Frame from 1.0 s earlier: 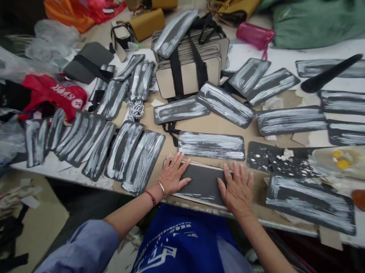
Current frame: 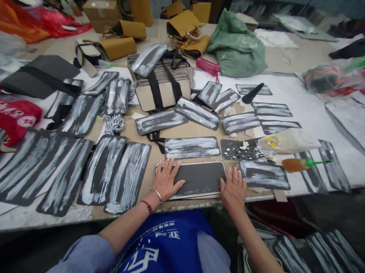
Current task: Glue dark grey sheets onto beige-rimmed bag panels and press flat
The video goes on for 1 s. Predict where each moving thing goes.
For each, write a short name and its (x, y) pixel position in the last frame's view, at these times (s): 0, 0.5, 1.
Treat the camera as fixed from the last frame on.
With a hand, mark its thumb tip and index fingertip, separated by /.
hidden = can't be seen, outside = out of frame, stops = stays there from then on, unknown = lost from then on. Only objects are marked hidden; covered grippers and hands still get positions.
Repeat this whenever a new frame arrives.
left hand: (183, 180)/(179, 162) (218, 202)/(214, 178) (179, 192)/(171, 173)
right hand: (223, 179)/(229, 169) (216, 176)/(218, 163) (208, 174)/(210, 160)

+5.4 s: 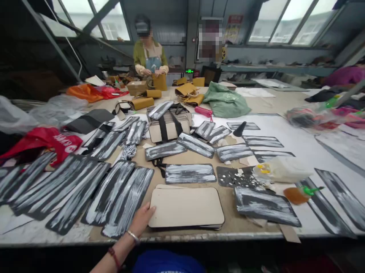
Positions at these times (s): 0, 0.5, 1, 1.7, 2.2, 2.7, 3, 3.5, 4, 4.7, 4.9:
glue-coated dark grey sheet: (190, 174) (190, 174) (190, 174) (189, 173) (191, 171) (189, 160) (182, 159) (183, 199) (182, 202) stops
left hand: (160, 205)/(161, 206) (154, 204)/(153, 199) (154, 203)/(153, 199) (164, 171)/(167, 173) (166, 167)/(169, 168) (161, 163)/(163, 162) (150, 162)/(154, 160) (147, 192)/(148, 188) (150, 199)/(151, 198) (151, 202)/(152, 199) (150, 202)/(151, 199)

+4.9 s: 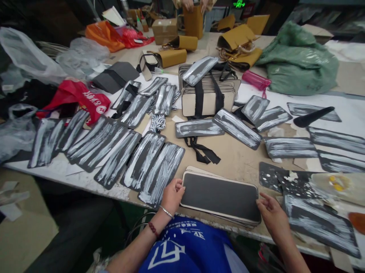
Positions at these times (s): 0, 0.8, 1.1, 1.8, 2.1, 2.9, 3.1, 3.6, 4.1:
left hand: (184, 187)/(184, 183) (187, 187)/(182, 183) (186, 187)/(183, 184) (185, 188)/(184, 184) (185, 188)/(184, 184) (187, 188)/(183, 183) (185, 187)/(182, 183) (207, 193)/(209, 177) (203, 192)/(207, 177)
right hand: (259, 201)/(261, 195) (260, 202)/(260, 195) (260, 202)/(260, 195) (258, 201)/(260, 195) (258, 201)/(260, 195) (259, 203)/(259, 195) (259, 202)/(258, 195) (258, 202)/(258, 195) (205, 188)/(214, 173)

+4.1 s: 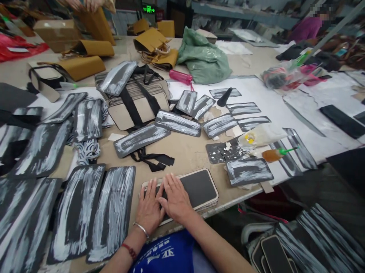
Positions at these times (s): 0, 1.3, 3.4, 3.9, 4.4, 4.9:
glue-coated dark grey sheet: (182, 193) (180, 198) (137, 185) (170, 152) stops
beige bag panel: (182, 194) (180, 199) (137, 185) (170, 153) stops
glue-coated dark grey sheet: (142, 140) (142, 140) (142, 140) (142, 140) (145, 137) (122, 124)
left hand: (166, 202)/(164, 185) (144, 207)/(138, 195) (98, 190)/(110, 183) (144, 156)/(146, 160) (117, 150)/(120, 151) (96, 133)/(100, 132)
right hand: (162, 198)/(167, 178) (209, 179)/(209, 171) (185, 198)/(189, 183) unknown

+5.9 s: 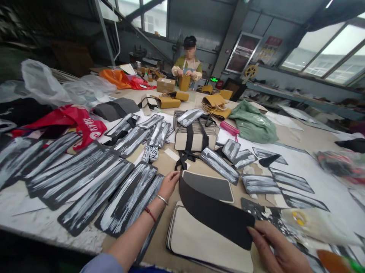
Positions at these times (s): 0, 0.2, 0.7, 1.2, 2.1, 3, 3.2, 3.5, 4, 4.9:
glue-coated dark grey sheet: (214, 213) (216, 219) (212, 242) (210, 236) (209, 237) (208, 236) (207, 236) stops
left hand: (180, 172)/(180, 172) (176, 188)/(173, 191) (181, 222)/(175, 229) (180, 217)/(176, 224) (183, 221)/(178, 226) (177, 217)/(173, 223) stops

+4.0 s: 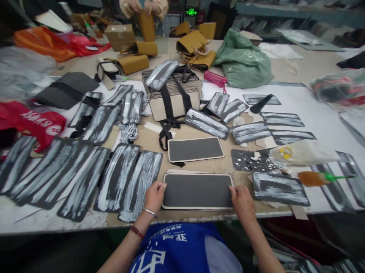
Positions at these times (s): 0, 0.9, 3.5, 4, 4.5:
glue-coated dark grey sheet: (198, 190) (196, 191) hidden hidden (198, 183)

